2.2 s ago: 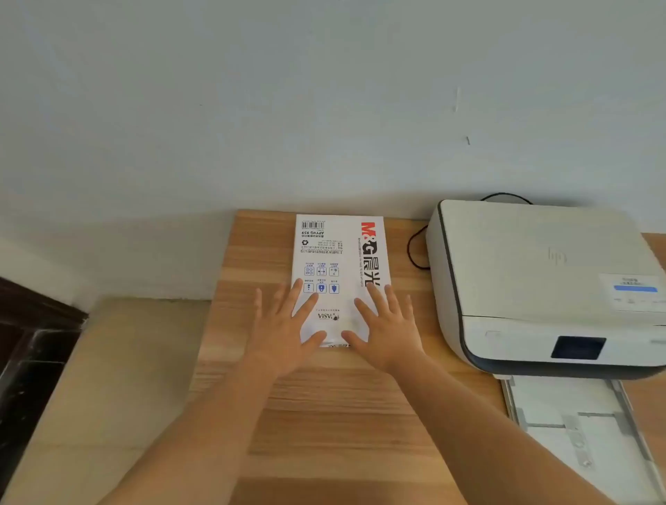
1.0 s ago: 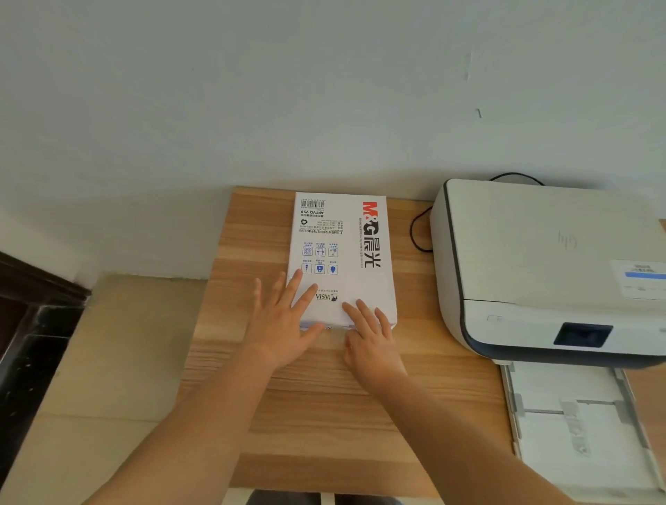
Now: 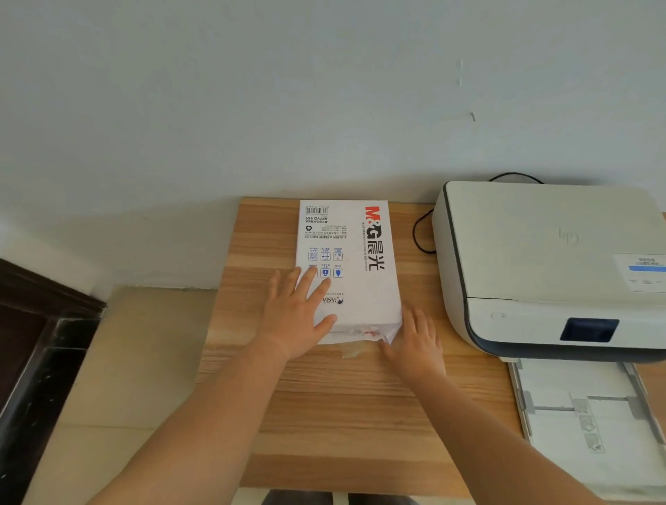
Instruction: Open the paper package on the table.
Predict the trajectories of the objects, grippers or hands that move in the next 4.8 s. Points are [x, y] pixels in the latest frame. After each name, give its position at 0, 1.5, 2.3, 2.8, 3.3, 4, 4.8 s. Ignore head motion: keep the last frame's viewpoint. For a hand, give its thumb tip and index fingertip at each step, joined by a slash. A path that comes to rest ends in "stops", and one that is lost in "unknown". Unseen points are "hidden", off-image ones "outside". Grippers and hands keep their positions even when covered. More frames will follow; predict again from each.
left hand: [335, 312]/[327, 275] [344, 333]/[339, 294] [360, 338]/[360, 299] [364, 320]/[361, 284] [334, 347]/[323, 306] [345, 342]/[333, 306] [335, 317]/[331, 300]
right hand: [378, 334]/[406, 304] [405, 342]/[405, 314] [407, 340]/[405, 328] [361, 327]/[367, 291] [352, 308]/[366, 269] [354, 297]/[369, 260] [357, 291]/[370, 256]

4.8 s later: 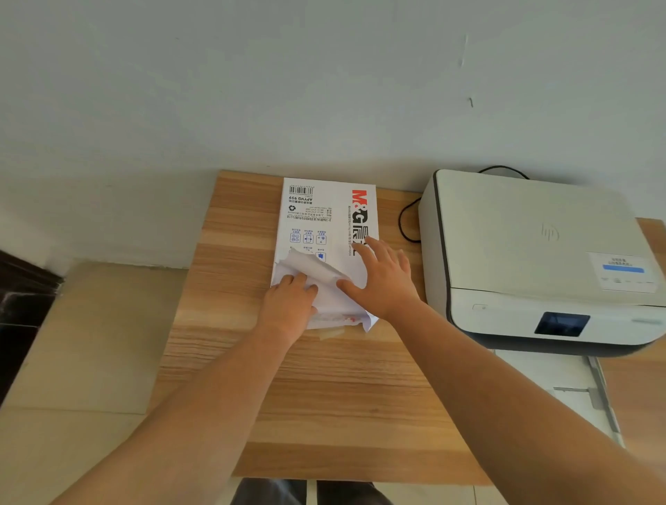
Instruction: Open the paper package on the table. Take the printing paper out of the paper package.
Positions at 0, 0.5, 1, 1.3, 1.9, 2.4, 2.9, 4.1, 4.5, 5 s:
stack of white printing paper: [327, 305] [326, 309] [327, 331] [328, 347] [328, 357] [322, 369] [324, 378] [312, 477] outside outside
left hand: [315, 303]/[312, 285] [303, 308]/[315, 293] [286, 367]/[298, 351] [281, 397]/[299, 380] [289, 348]/[273, 317] [278, 358]/[280, 330] [273, 375]/[275, 343] [236, 471]/[243, 418] [205, 502]/[208, 433] outside/[261, 443]
right hand: [340, 276]/[355, 241] [336, 288]/[349, 249] [352, 301]/[361, 279] [380, 325]/[395, 316] [380, 348]/[389, 330] [384, 368]/[378, 353] [371, 371]/[373, 349] [380, 461]/[380, 423] [394, 474]/[395, 421] outside/[472, 452]

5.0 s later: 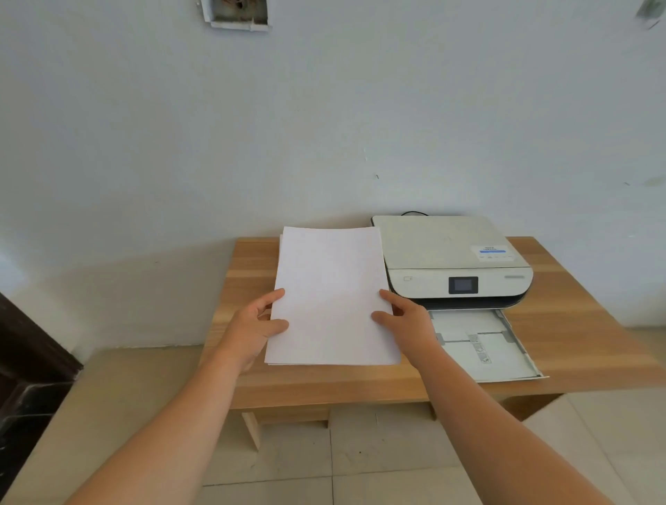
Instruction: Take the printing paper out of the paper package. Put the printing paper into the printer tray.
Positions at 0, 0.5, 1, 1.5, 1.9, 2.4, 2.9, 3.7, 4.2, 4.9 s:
stack of white printing paper: [331, 296] [395, 291] [483, 302] [494, 293] [495, 292] [519, 299] [527, 315] [516, 362] [514, 376] [501, 359]
left hand: [286, 324]/[283, 292] [356, 319]/[349, 287] [452, 326]/[438, 296] [465, 307]/[452, 286] [465, 307]/[458, 286] [497, 311]/[489, 293] [494, 322]/[492, 311] [487, 372]/[487, 362] [489, 393]/[482, 384] [477, 376]/[470, 369]
right hand: [376, 312]/[382, 290] [440, 306]/[440, 285] [528, 315]/[523, 295] [539, 307]/[535, 289] [536, 305]/[532, 287] [554, 304]/[546, 289] [564, 317]/[557, 304] [554, 371]/[545, 358] [554, 387]/[547, 374] [539, 370]/[531, 359]

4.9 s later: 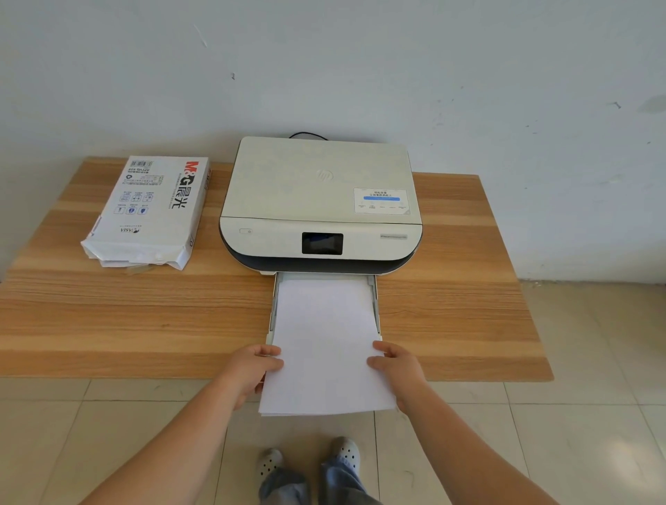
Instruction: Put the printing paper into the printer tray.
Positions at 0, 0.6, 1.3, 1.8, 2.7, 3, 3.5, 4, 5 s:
stack of white printing paper: [327, 345] [328, 333] [325, 324] [323, 314] stops
left hand: [281, 365]/[281, 355] [277, 349]/[280, 335] [273, 331]/[278, 314] [271, 314]/[276, 296] [273, 306]/[278, 292] [280, 305]/[282, 290] [301, 347]/[310, 314] [295, 350]/[308, 312] [292, 355]/[309, 315]
right hand: [369, 361]/[373, 345] [366, 343]/[369, 332] [374, 332]/[370, 314] [370, 313]/[367, 298] [372, 309]/[372, 306] [372, 305]/[371, 303] [352, 352]/[340, 307] [354, 353]/[347, 305] [353, 359]/[343, 309]

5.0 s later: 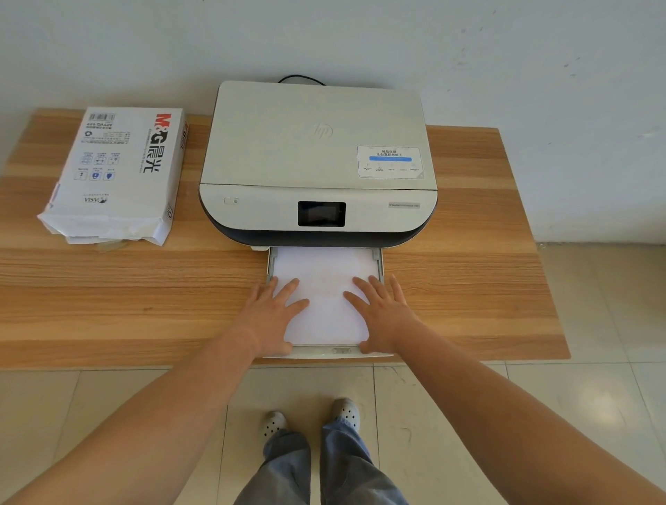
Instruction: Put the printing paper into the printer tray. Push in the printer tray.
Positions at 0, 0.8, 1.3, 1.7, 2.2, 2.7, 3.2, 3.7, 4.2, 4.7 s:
left hand: [291, 341]/[308, 296] [291, 343]/[309, 298] [292, 344]/[312, 300] [287, 343]/[309, 301] [287, 342]/[306, 301] [286, 342]/[307, 301] [283, 297]/[276, 275] [277, 281]/[261, 281] [271, 279]/[267, 289] [270, 277]/[268, 289]
right hand: [358, 343]/[345, 287] [355, 344]/[347, 291] [355, 344]/[346, 292] [358, 345]/[348, 293] [359, 343]/[349, 293] [359, 344]/[350, 294] [373, 283]/[381, 274] [375, 287]/[386, 295] [385, 281]/[386, 290] [386, 282]/[384, 287]

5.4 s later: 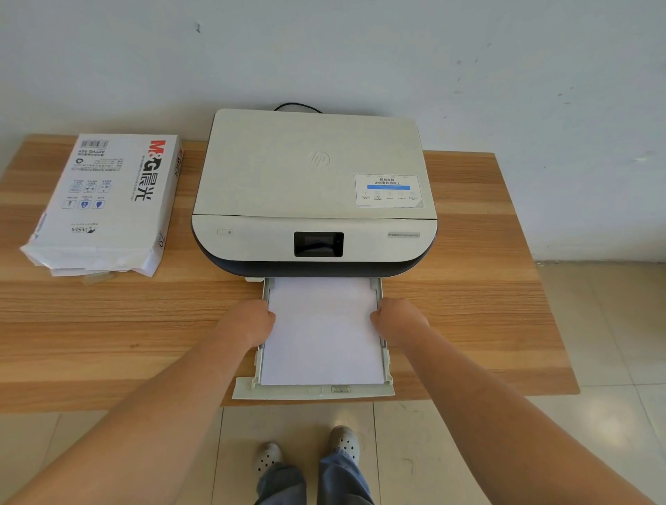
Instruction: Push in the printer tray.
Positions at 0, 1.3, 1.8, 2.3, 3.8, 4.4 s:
left hand: [267, 308]/[265, 318] [266, 309]/[263, 313] [265, 310]/[264, 314] [286, 321]/[277, 304] [301, 390]/[286, 335] [301, 374]/[285, 312]
right hand: [384, 313]/[380, 317] [387, 315]/[381, 319] [386, 316]/[379, 317] [363, 320]/[373, 312] [346, 387]/[350, 332] [347, 374]/[358, 309]

